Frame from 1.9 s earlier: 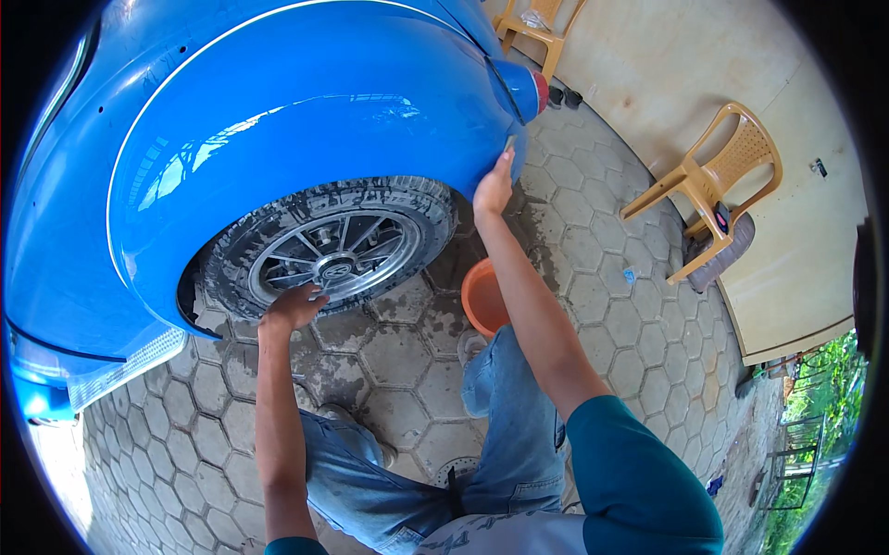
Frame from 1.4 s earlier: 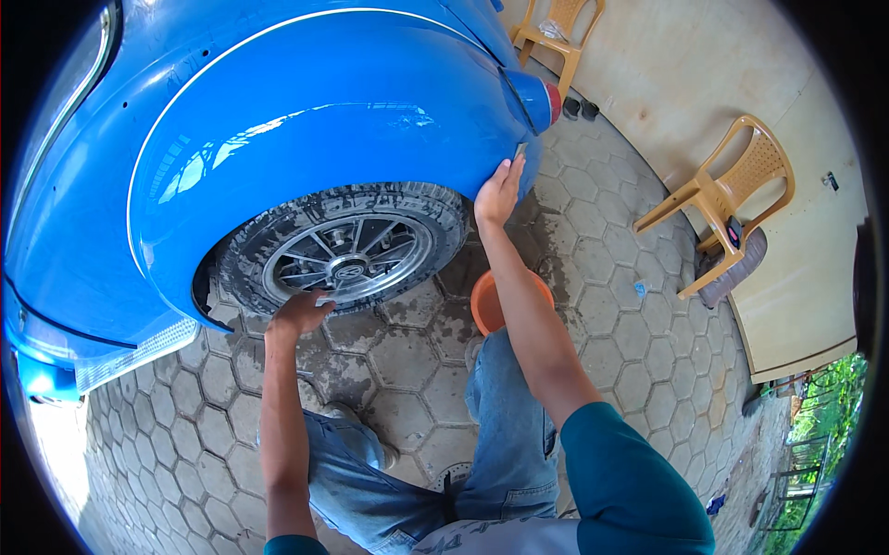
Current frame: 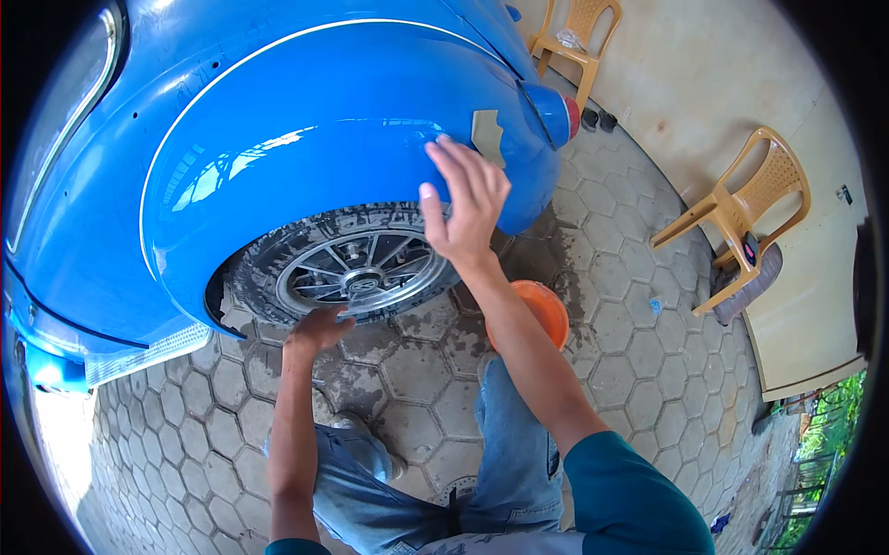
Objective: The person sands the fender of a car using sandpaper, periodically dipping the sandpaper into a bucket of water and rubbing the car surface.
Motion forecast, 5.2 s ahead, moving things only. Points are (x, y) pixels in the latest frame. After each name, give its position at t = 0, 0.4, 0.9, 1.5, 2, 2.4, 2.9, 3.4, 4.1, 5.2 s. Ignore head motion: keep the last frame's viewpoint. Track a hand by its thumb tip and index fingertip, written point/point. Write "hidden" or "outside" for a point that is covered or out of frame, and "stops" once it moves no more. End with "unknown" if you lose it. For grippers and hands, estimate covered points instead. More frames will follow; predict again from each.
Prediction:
folded grey-green sandpaper: (488, 136) (390, 156) (387, 182) (506, 150) (342, 183) (308, 198) (451, 193) (489, 208) (338, 208) (541, 199)
left hand: (352, 321)/(343, 308) (333, 342)/(323, 328) (348, 321)/(338, 310) (365, 309)/(356, 298) (302, 370)/(292, 359) (296, 379)/(286, 371) (381, 310)/(369, 297) (398, 303)/(388, 292) (299, 358)/(290, 347) (385, 296)/(375, 285)
right hand: (423, 187)/(432, 148) (382, 188)/(395, 144) (400, 195)/(383, 172) (496, 174)/(505, 150) (331, 206)/(322, 194) (313, 218)/(296, 214) (454, 203)/(451, 195) (480, 215)/(504, 222) (337, 218)/(352, 229) (537, 200)/(544, 198)

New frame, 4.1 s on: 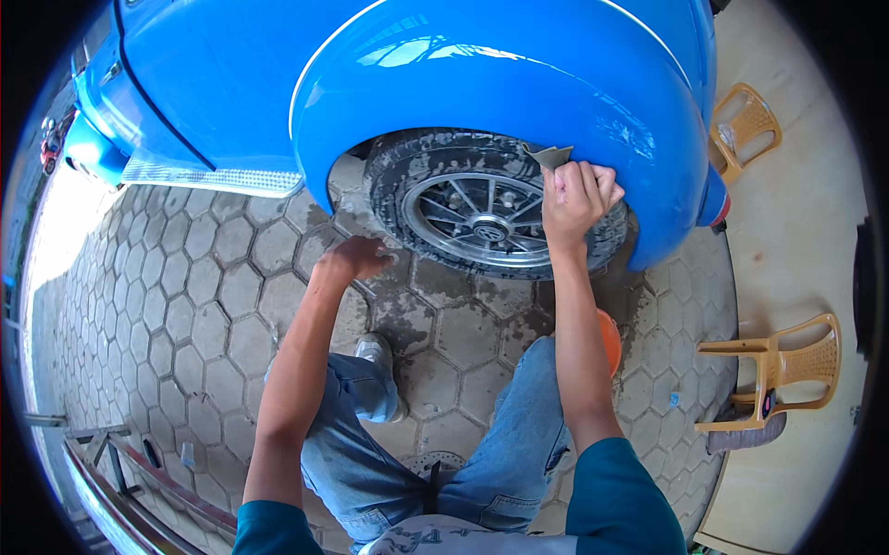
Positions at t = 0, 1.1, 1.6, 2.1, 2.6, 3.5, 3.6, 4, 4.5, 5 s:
folded grey-green sandpaper: (553, 160) (662, 257) (676, 203) (516, 121) (610, 177) (679, 183) (666, 165) (482, 126) (582, 290) (615, 368)
left hand: (392, 263)/(383, 247) (507, 255)/(497, 239) (445, 254)/(435, 239) (384, 273)/(373, 258) (489, 257)/(477, 242) (482, 255)/(472, 241) (467, 252)/(456, 237) (399, 260)/(389, 244) (465, 243)/(452, 227) (582, 318)/(580, 297)
right hand: (542, 166)/(558, 185) (659, 256)/(663, 258) (669, 206)/(679, 197) (521, 157)/(518, 135) (615, 212)/(610, 185) (661, 217)/(678, 189) (644, 203)/(663, 172) (495, 171)/(482, 139) (554, 277)/(548, 269) (617, 368)/(616, 364)

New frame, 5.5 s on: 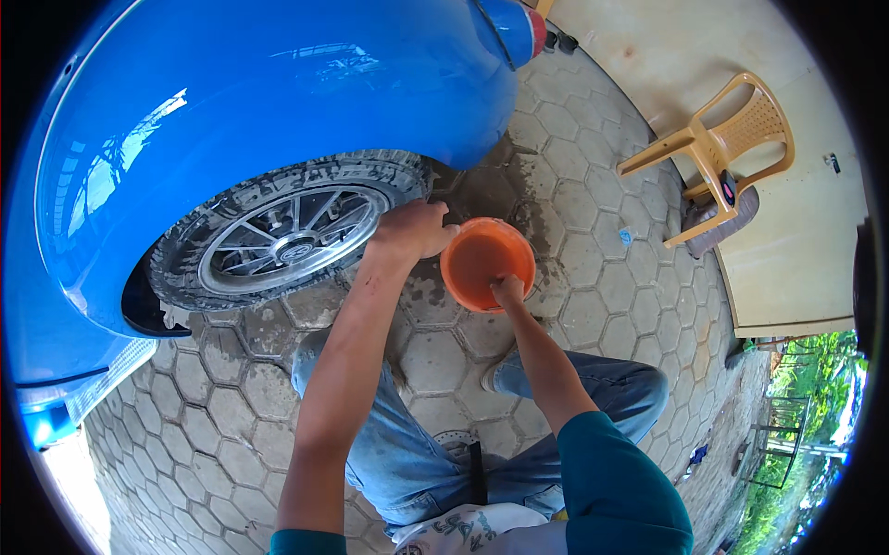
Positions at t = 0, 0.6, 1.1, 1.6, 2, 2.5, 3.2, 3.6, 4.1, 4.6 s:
folded grey-green sandpaper: (496, 282) hidden hidden (515, 56) (178, 11) outside (106, 73) hidden hidden (53, 238)
left hand: (454, 229)/(438, 210) (400, 238)/(383, 225) (386, 238)/(369, 227) (371, 174)/(374, 160) (320, 153)/(337, 150) (313, 164)/(328, 156) (314, 266)/(307, 249) (262, 320)/(255, 306) (261, 352)/(256, 339) (250, 341)/(248, 336)
right hand: (492, 284)/(496, 274) (483, 285)/(484, 277) (482, 281)/(484, 273) (528, 75)/(529, 52) (222, 10)/outside (181, 17)/outside (116, 76)/(116, 54) (95, 83)/(94, 72) (64, 179)/(61, 171) (72, 254)/(66, 249)

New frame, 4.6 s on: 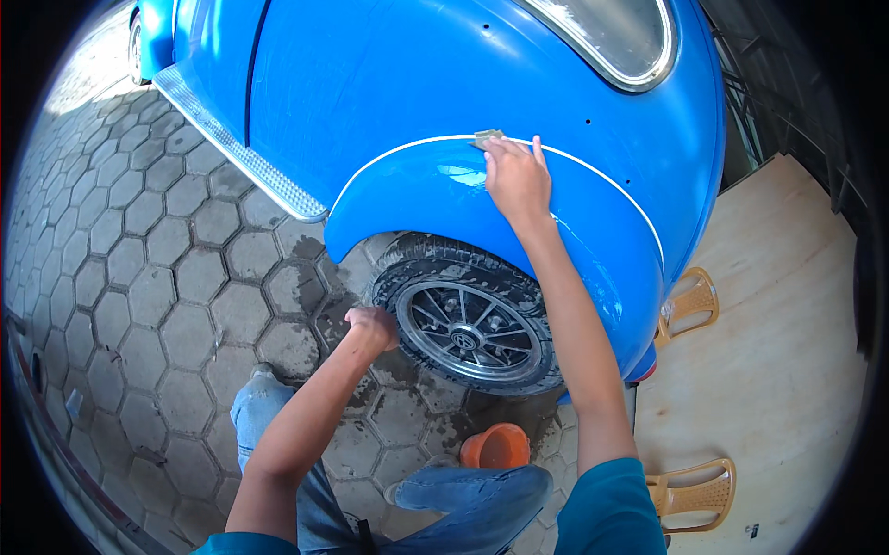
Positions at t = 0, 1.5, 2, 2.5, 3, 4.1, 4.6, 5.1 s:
folded grey-green sandpaper: (489, 140) (487, 167) (603, 381) (605, 373) (563, 398) (614, 329) (570, 394) (561, 399)
left hand: (389, 338)/(378, 330) (388, 323)/(377, 309) (386, 339)/(379, 318) (415, 351)/(409, 330) (432, 357)/(428, 339) (408, 361)/(406, 341) (474, 386)/(472, 369) (478, 394)/(475, 376)
right hand: (477, 166)/(475, 154) (494, 198)/(488, 178) (599, 382)/(603, 380) (591, 380)/(600, 374) (568, 395)/(563, 393) (595, 345)/(610, 336) (577, 394)/(571, 389) (570, 394)/(563, 392)

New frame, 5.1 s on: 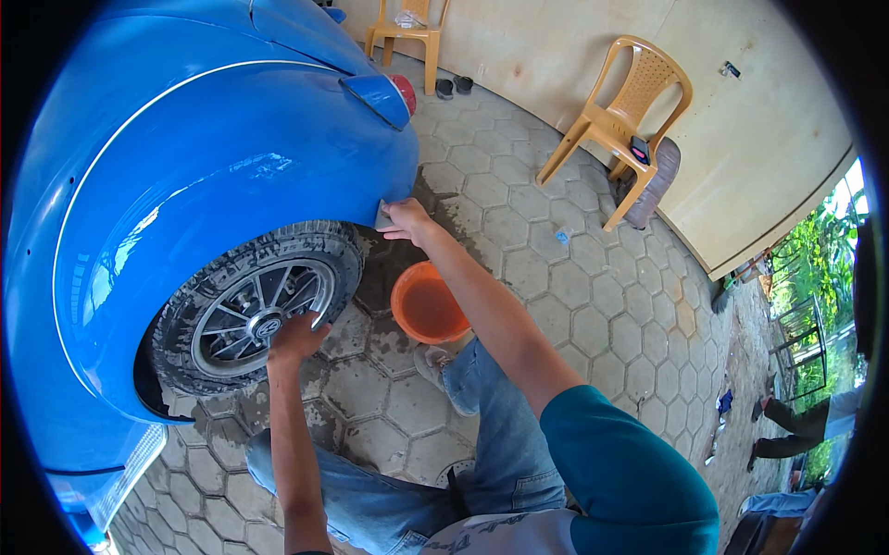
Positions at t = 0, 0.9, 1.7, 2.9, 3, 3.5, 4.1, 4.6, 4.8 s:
folded grey-green sandpaper: (385, 215) hidden (184, 253) (265, 184) (285, 174) (381, 183) (372, 214) (365, 201) (344, 178)
left hand: (329, 328)/(315, 316) (298, 373)/(282, 361) (264, 466)/(250, 458) (299, 365)/(284, 355) (300, 364)/(286, 355) (313, 341)/(300, 331) (295, 359)/(283, 348) (287, 375)/(272, 364) (285, 379)/(270, 368)
right hand: (382, 204)/(379, 207) (302, 206)/(312, 206) (183, 331)/(176, 270) (277, 249)/(265, 182) (286, 241)/(284, 170) (357, 221)/(393, 170) (348, 227)/(379, 215) (351, 206)/(361, 206) (332, 199)/(346, 175)

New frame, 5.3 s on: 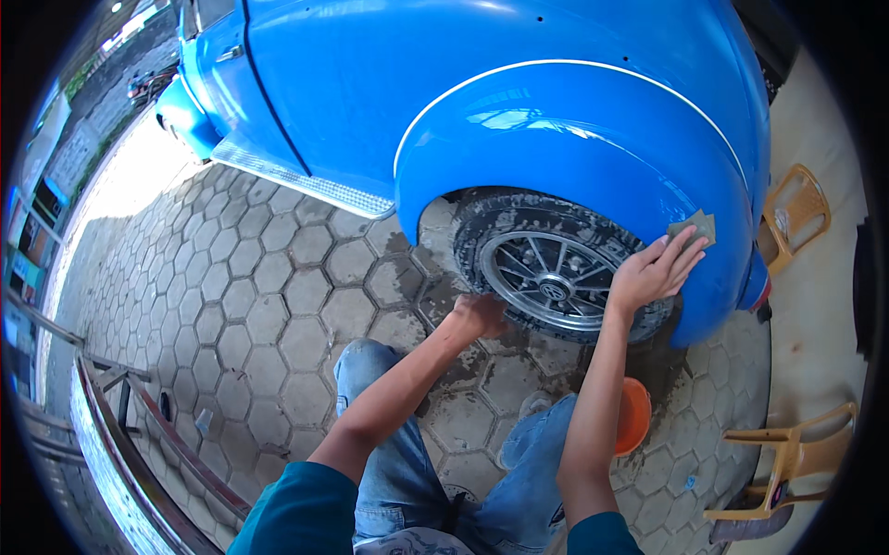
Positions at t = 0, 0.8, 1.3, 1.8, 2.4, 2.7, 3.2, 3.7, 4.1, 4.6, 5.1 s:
folded grey-green sandpaper: (693, 230) (497, 184) (643, 205) (713, 311) (726, 251) (707, 195) (463, 159) (545, 136) (695, 209) (707, 277) (701, 260)
left hand: (507, 330)/(501, 309) (416, 341)/(407, 324) (522, 327)/(514, 309) (568, 355)/(565, 340) (519, 336)/(512, 317) (475, 328)/(467, 311) (459, 326)/(450, 313) (490, 326)/(480, 309) (540, 336)/(534, 315) (505, 346)/(498, 324) (475, 342)/(468, 323)
right hand: (663, 238)/(688, 224) (470, 204)/(490, 178) (626, 228)/(635, 208) (700, 322)/(711, 314) (710, 253)/(720, 244) (691, 198)/(694, 191) (463, 189)/(458, 181) (556, 165)/(549, 160) (685, 228)/(685, 223) (686, 290)/(712, 276) (697, 258)/(727, 253)

